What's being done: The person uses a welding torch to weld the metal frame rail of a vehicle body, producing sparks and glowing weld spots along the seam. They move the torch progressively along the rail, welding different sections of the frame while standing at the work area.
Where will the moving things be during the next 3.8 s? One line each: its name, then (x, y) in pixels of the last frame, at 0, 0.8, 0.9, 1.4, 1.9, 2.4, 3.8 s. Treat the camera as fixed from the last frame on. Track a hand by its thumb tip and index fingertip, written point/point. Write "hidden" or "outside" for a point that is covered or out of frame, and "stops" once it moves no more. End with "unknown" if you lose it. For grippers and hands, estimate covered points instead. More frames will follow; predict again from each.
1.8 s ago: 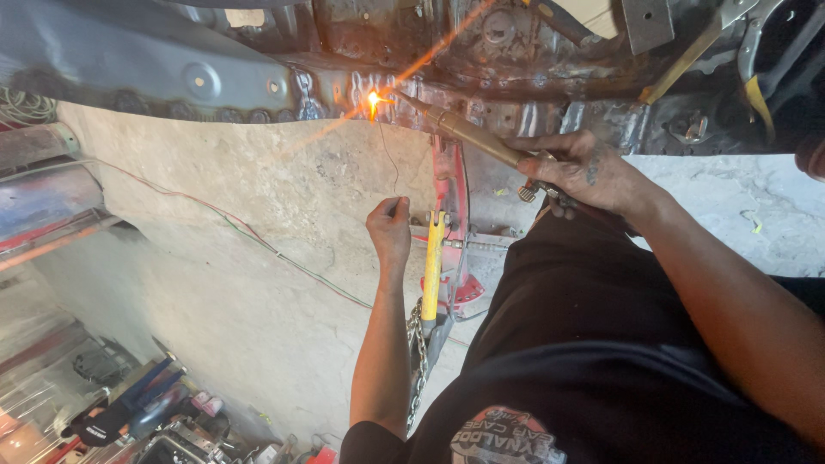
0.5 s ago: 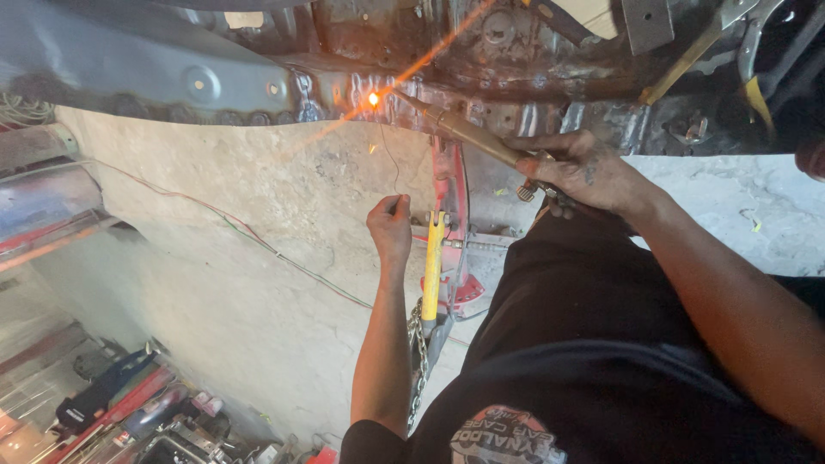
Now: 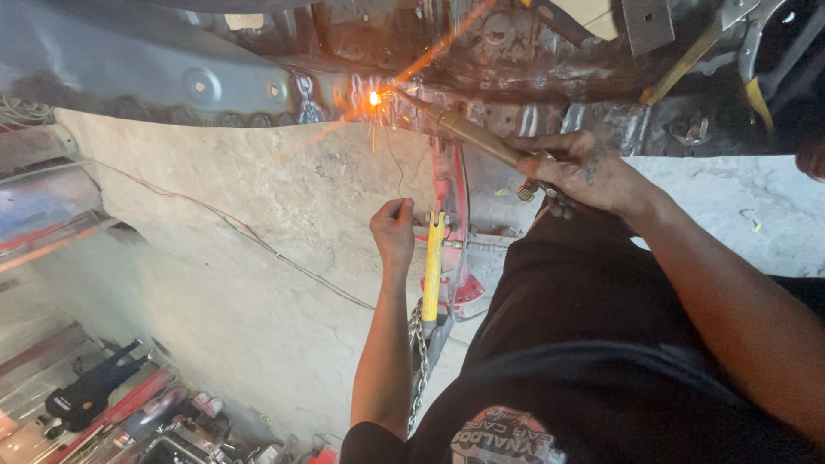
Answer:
thin filler wire: (398, 165) (411, 170) (420, 173) (435, 174) (434, 172) (430, 173) (424, 168)
left hand: (408, 202)/(410, 203) (421, 207)/(422, 207) (428, 209)/(429, 209) (441, 214)/(443, 210) (441, 214)/(442, 209) (438, 216)/(438, 211) (433, 211)/(434, 207)

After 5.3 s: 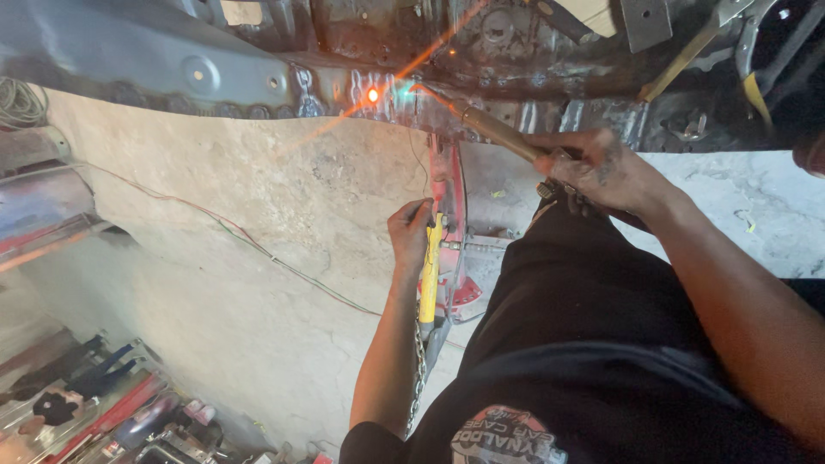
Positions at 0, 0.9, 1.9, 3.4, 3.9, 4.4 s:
brass welding torch: (516, 143) (525, 137) stops
left hand: (428, 203)/(433, 201) (445, 194)/(454, 191) (446, 198)/(449, 190) (445, 192)/(447, 183) stops
right hand: (540, 167)/(531, 141) (550, 160)/(549, 137) (548, 151)/(549, 130) stops

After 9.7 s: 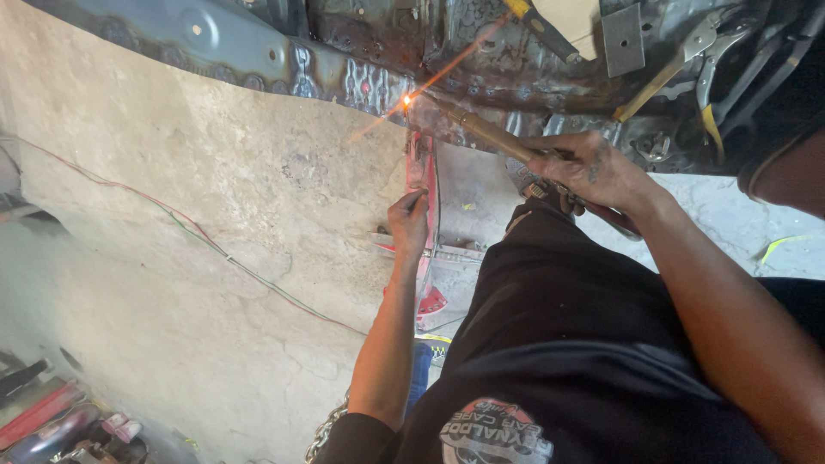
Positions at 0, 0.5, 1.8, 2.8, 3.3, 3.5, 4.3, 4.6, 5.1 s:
thin filler wire: (416, 160) (415, 160) (416, 160) (416, 161) (414, 160) (414, 161) (421, 173) (426, 166) (434, 165)
left hand: (425, 192)/(427, 185) (424, 193)/(426, 185) (425, 192)/(427, 186) (424, 193)/(427, 188) (423, 192)/(428, 190) (423, 192)/(428, 188) (416, 205)/(418, 199) (417, 194)/(421, 192) (423, 188)/(427, 182)

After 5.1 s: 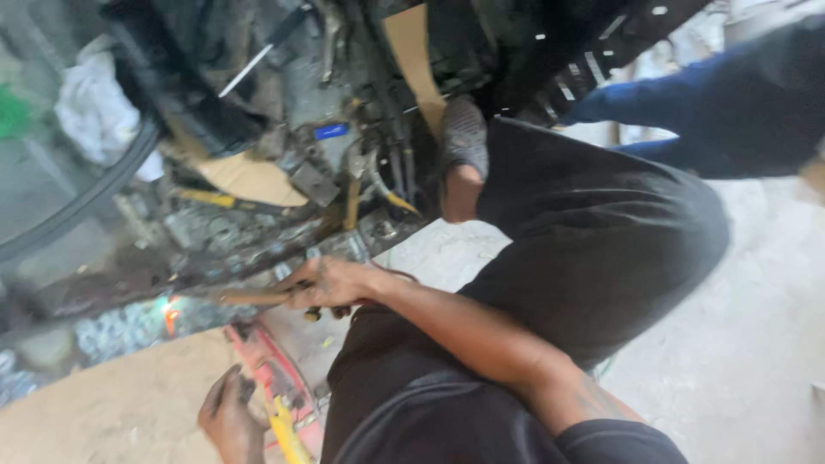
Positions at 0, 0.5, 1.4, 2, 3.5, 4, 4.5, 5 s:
thin filler wire: (233, 348) (227, 357) (222, 367) stops
left hand: (235, 375)/(238, 367) (251, 360)/(252, 355) (237, 373)/(247, 370) stops
right hand: (288, 306)/(274, 292) (297, 296)/(290, 284) (285, 314)/(280, 294) (294, 308)/(289, 291) (293, 310)/(290, 292) (288, 312)/(286, 293) (292, 310)/(291, 292) (293, 310)/(292, 290)

